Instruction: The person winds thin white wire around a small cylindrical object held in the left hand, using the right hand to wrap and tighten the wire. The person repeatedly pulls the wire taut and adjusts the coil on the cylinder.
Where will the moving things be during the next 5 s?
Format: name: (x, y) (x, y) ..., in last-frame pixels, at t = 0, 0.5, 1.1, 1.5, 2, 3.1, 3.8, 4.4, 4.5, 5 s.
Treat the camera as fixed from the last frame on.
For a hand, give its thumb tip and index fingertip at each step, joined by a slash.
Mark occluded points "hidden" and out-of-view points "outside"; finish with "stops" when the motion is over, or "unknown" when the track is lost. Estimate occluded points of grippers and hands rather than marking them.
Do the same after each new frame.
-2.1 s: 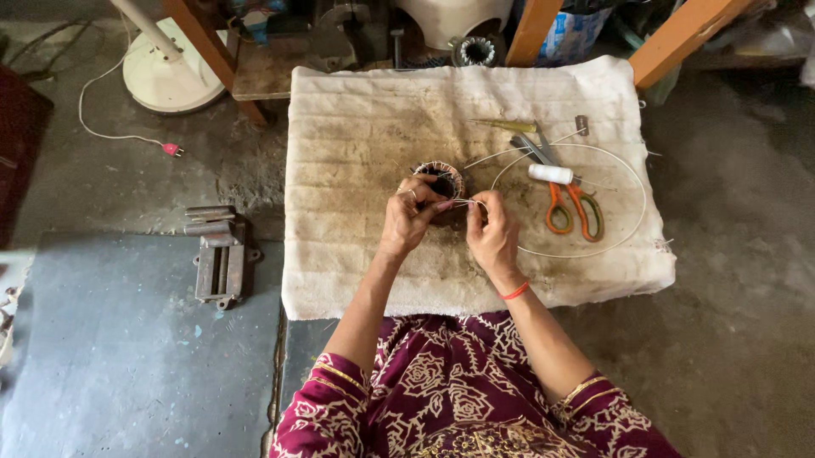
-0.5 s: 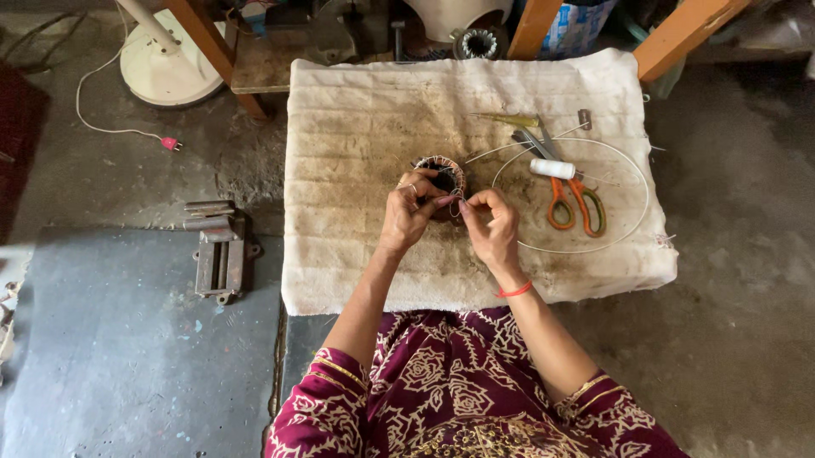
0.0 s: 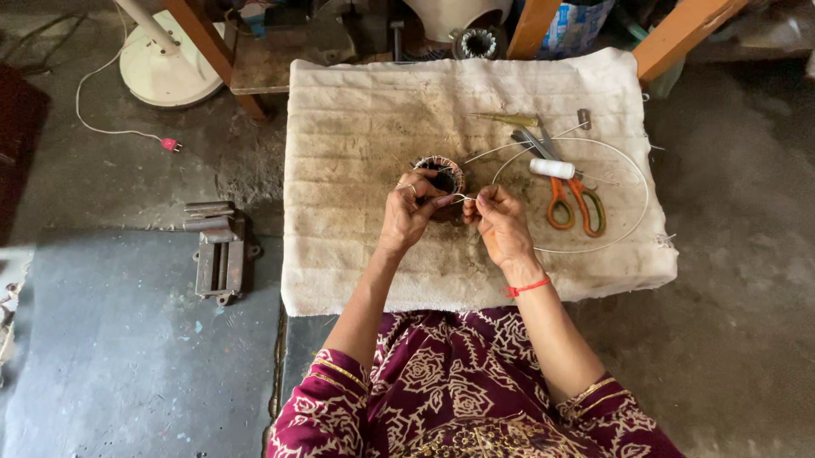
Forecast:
right hand: (478, 198)/(481, 200) (484, 199)/(489, 195) (484, 208)/(492, 206) (466, 213)/(474, 198) (455, 209)/(456, 209) (493, 199)/(489, 196) (467, 197)/(466, 195) (459, 190)/(461, 194) (457, 191)/(461, 189) (489, 181)/(489, 186)

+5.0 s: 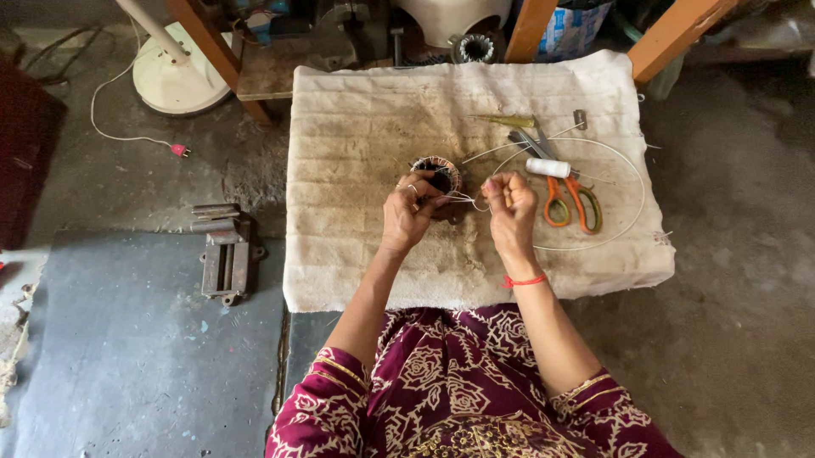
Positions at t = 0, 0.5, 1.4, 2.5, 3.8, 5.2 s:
thin white binding wire: (467, 200) (474, 194) (458, 210) (438, 201) (451, 197) (458, 203)
right hand: (488, 182)/(489, 187) (519, 171)/(518, 178) (475, 187)/(479, 191) (441, 208)/(442, 203) (472, 157)/(475, 167) (475, 170)/(476, 182)

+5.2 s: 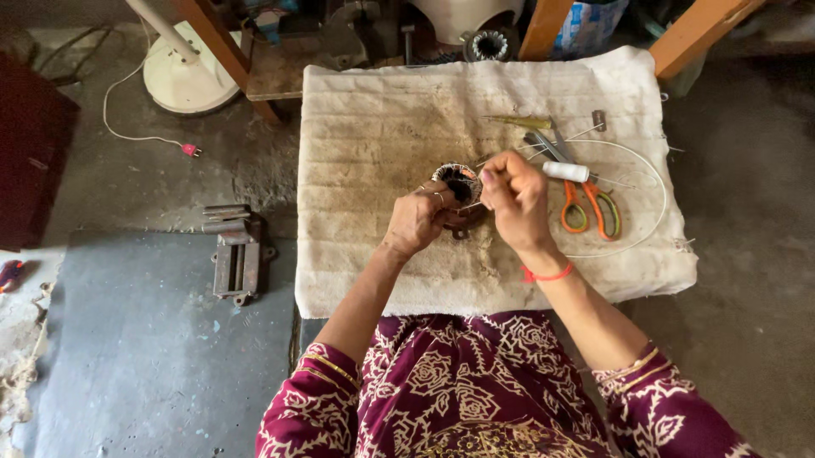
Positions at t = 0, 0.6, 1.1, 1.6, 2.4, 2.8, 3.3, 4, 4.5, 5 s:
small cylindrical motor stator with copper windings: (458, 193) (450, 192) (448, 190) (452, 194) (448, 186) stops
thin white binding wire: (470, 206) (455, 188) (450, 213) (447, 235) (485, 198) (495, 219) (494, 219) (478, 212) (470, 208) (482, 210)
left hand: (449, 213)/(454, 205) (452, 200)/(446, 191) (444, 217)/(443, 206) (444, 213)/(445, 211) (448, 202)/(448, 198) stops
right hand: (488, 172)/(489, 185) (456, 151)/(459, 163) (460, 211)/(463, 223) (429, 273)/(429, 282) (528, 188)/(524, 193) (543, 234)/(547, 234) (541, 235)/(545, 235) (548, 211)/(550, 210) (481, 224)/(489, 209) (511, 221)/(510, 217)

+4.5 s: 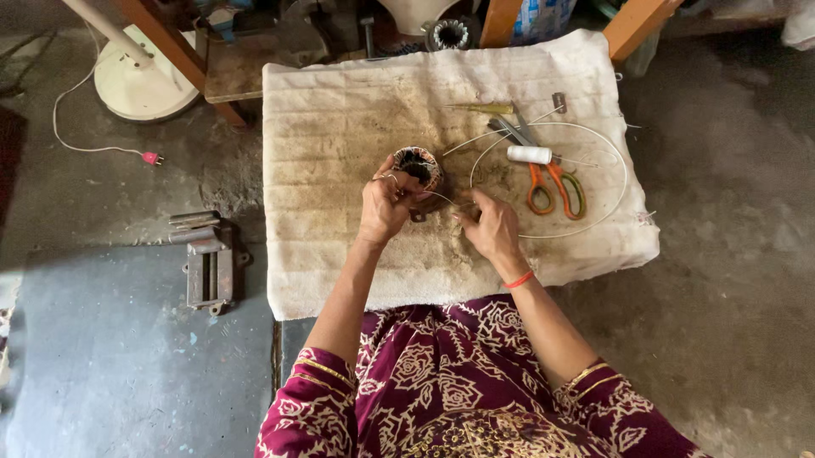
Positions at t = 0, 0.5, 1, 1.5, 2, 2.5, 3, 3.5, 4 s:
right hand: (456, 213)/(463, 198) (485, 209)/(484, 205) (485, 196)/(491, 190) (462, 207)/(463, 205) (453, 214)/(453, 212) (451, 210)/(449, 208) (443, 205)/(443, 202) (436, 197)/(430, 164) (431, 202)/(425, 183)

